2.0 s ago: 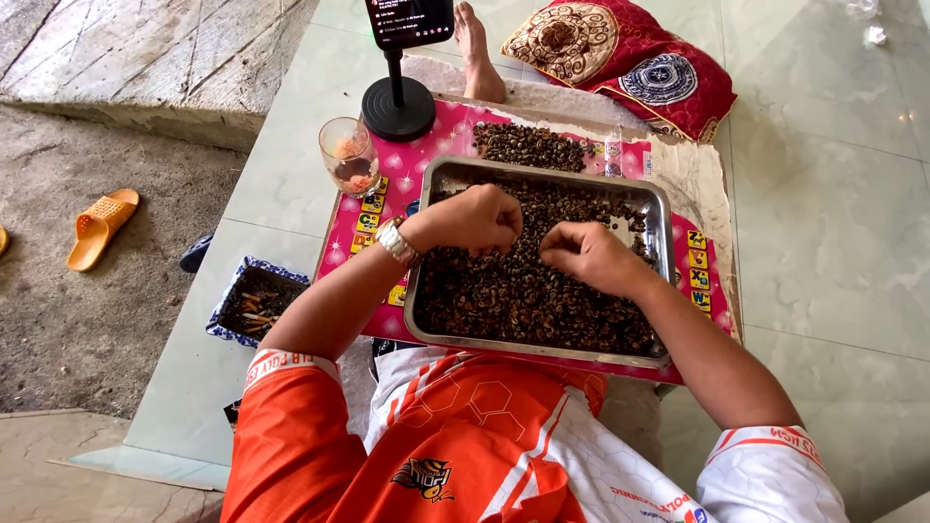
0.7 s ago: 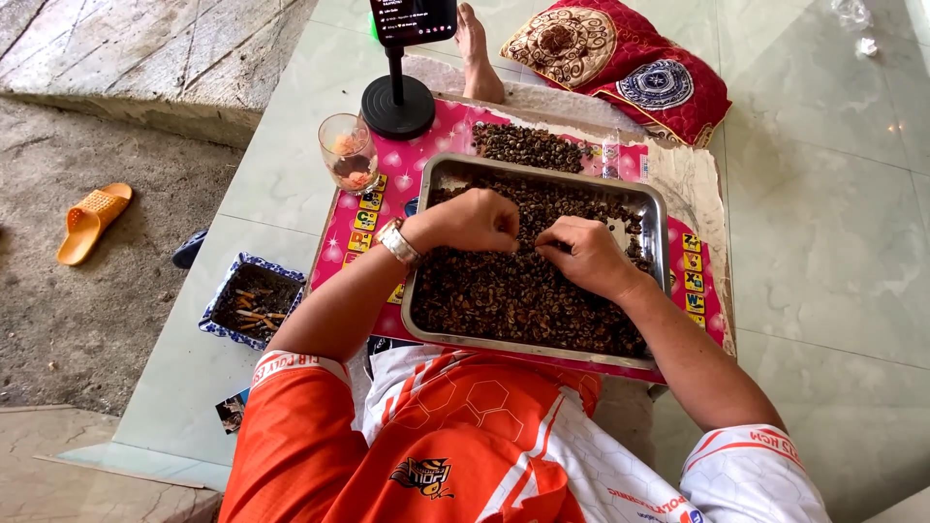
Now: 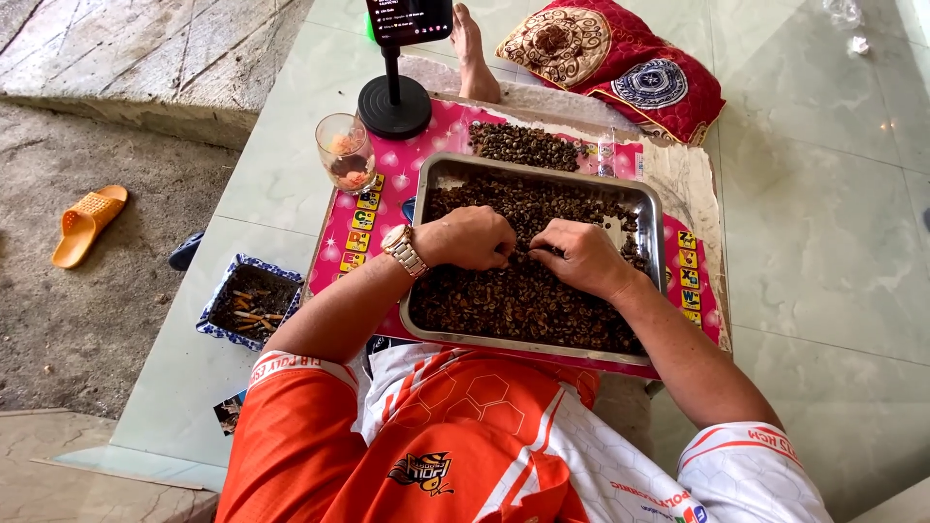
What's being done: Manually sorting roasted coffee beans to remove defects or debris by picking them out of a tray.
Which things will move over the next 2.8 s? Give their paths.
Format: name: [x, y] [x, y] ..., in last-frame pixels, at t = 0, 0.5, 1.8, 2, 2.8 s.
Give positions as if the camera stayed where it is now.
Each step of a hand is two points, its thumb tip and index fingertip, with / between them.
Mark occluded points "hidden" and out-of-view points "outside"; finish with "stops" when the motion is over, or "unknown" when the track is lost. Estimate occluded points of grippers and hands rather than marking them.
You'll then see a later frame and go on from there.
left hand: [505, 266]/[496, 261] [506, 265]/[494, 260] [510, 204]/[519, 212] [508, 206]/[521, 217] [509, 230]/[503, 240]
right hand: [530, 252]/[532, 247] [528, 265]/[532, 257] [545, 242]/[543, 238] [570, 229]/[565, 227] [537, 249]/[538, 245]

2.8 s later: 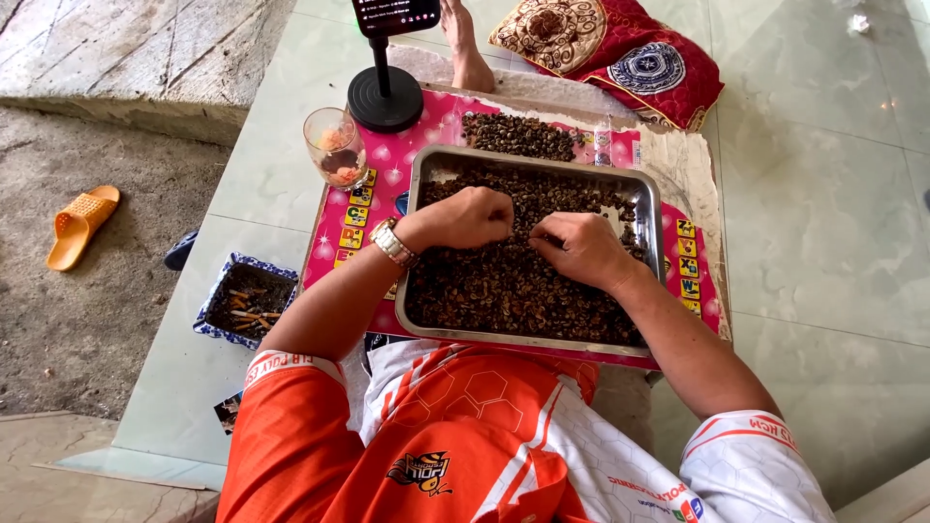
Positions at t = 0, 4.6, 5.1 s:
left hand: [507, 223]/[500, 232] [346, 251]/[337, 264] [346, 257]/[334, 267]

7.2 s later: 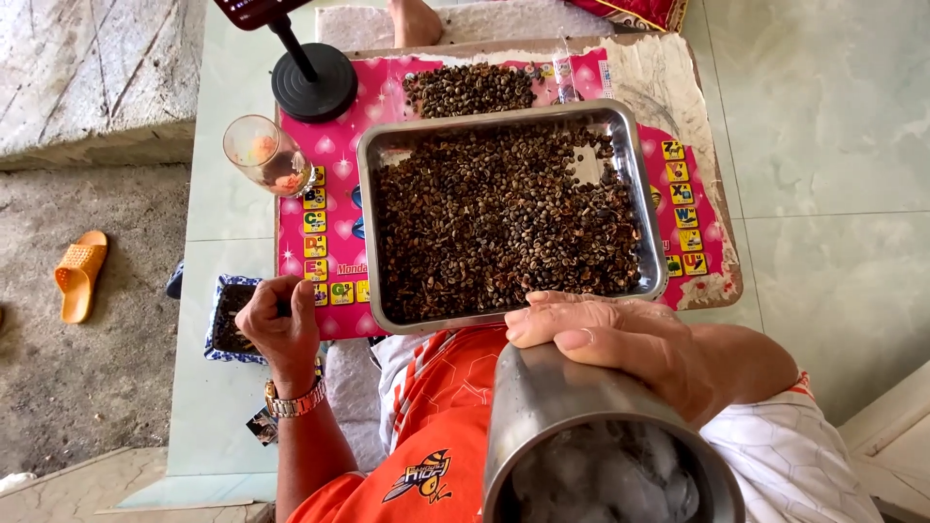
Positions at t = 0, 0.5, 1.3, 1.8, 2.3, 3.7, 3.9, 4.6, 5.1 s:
stainless steel tumbler: [599, 443] [605, 442] [600, 440] [594, 442] [603, 444] [611, 448] [616, 450] [629, 451] [641, 463]
left hand: [308, 278]/[299, 290] [308, 279]/[299, 291] [306, 279]/[301, 289] [300, 285]/[298, 290] [298, 284]/[299, 286] [296, 287]/[300, 285] [296, 289]/[301, 287] [450, 265]/[443, 242] [464, 278]/[463, 241]
right hand: [579, 421]/[572, 352] [587, 436]/[578, 353] [583, 419]/[571, 364] [584, 411]/[570, 376] [586, 403]/[582, 379] [596, 413]/[609, 399] [599, 419]/[617, 405] [609, 415]/[638, 402] [639, 442]/[669, 433]

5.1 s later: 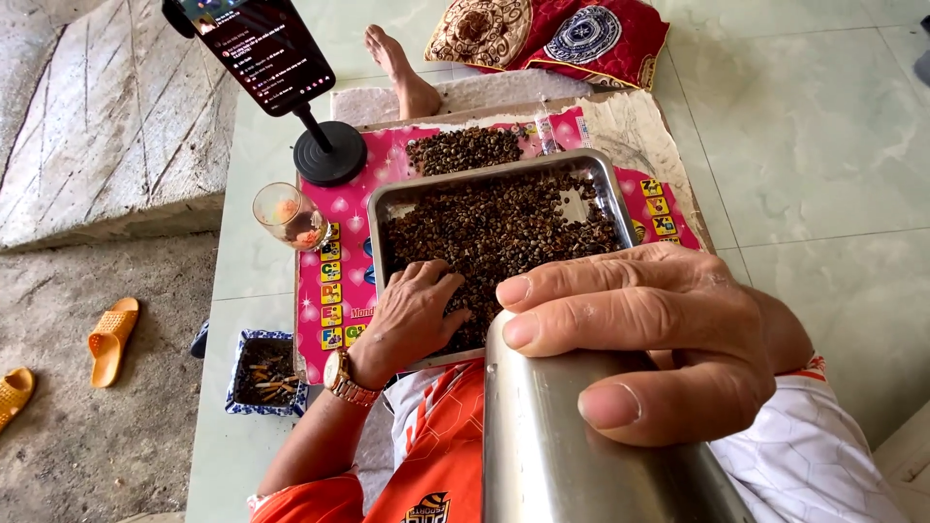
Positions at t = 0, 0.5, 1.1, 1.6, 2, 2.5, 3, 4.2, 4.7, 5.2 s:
stainless steel tumbler: [589, 450] [586, 454] [549, 442] [375, 400] [138, 404] [213, 454] [222, 458] [201, 482] stops
left hand: [463, 313]/[459, 278] [476, 314]/[470, 279] [367, 491]/[357, 346] [387, 429]/[375, 329] [191, 401]/[85, 382] [227, 447]/[171, 466] [238, 439]/[171, 476] [477, 235]/[489, 234] [470, 218]/[485, 204] [483, 247]/[479, 237]
right hand: [593, 436]/[602, 419] [592, 452]/[610, 443] [503, 405]/[478, 349] [400, 434]/[368, 326] [547, 340]/[548, 260] [588, 288]/[596, 231] [575, 262]/[582, 209] [518, 227]/[503, 223] [522, 208]/[508, 206] [504, 235]/[506, 219]

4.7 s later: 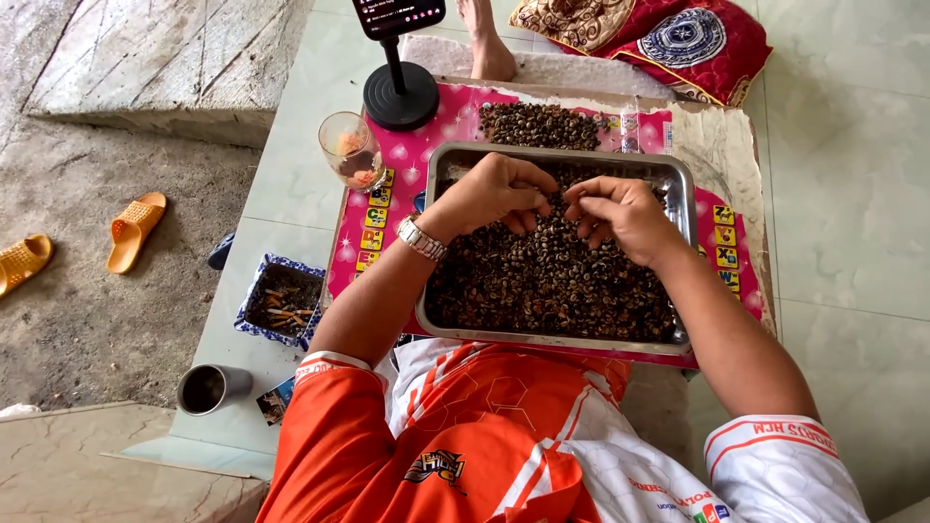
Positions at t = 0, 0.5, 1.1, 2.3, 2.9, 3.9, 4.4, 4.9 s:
left hand: [536, 198]/[554, 187] [531, 231]/[529, 219] [539, 232]/[533, 230] [531, 237]/[529, 228] [532, 249]/[527, 246] [531, 228]/[532, 222] [531, 204]/[532, 209] [555, 41]/[552, 52]
right hand: [587, 201]/[572, 196] [556, 224]/[561, 208] [587, 208]/[575, 211] [563, 222]/[567, 223] [546, 262]/[541, 247] [549, 252]/[553, 238] [579, 207]/[576, 223] [593, 80]/[578, 92]

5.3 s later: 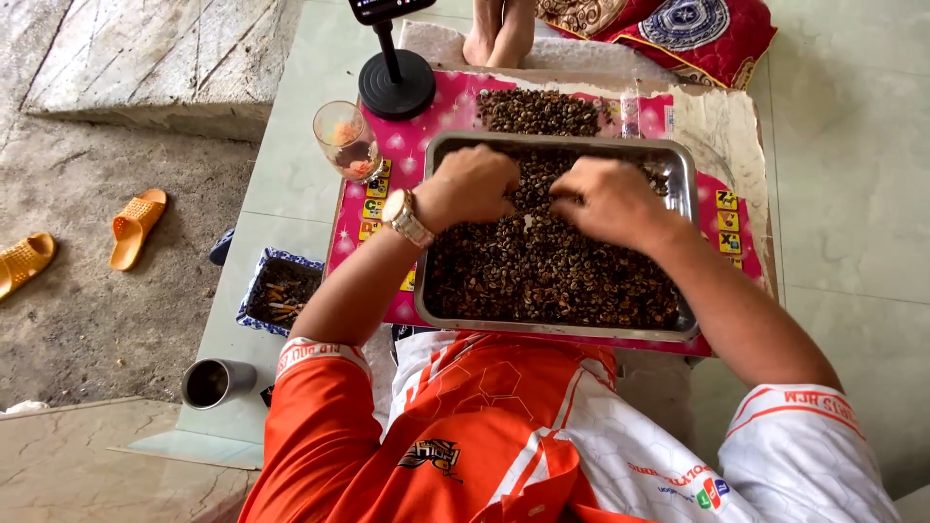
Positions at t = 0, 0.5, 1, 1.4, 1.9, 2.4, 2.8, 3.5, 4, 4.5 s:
left hand: [507, 201]/[504, 199] [526, 226]/[520, 226] [517, 181]/[519, 185] [517, 227]/[500, 230] [517, 190]/[521, 192] [549, 47]/[539, 96] [510, 220]/[504, 213] [516, 193]/[524, 197] [520, 238]/[514, 239] [522, 213]/[524, 207]
right hand: [544, 196]/[557, 190] [544, 220]/[546, 218] [560, 201]/[553, 199] [542, 236]/[541, 229] [566, 209]/[556, 212] [582, 67]/[561, 100] [528, 222]/[550, 199] [576, 202]/[557, 205] [547, 215]/[536, 211] [545, 223]/[541, 213]

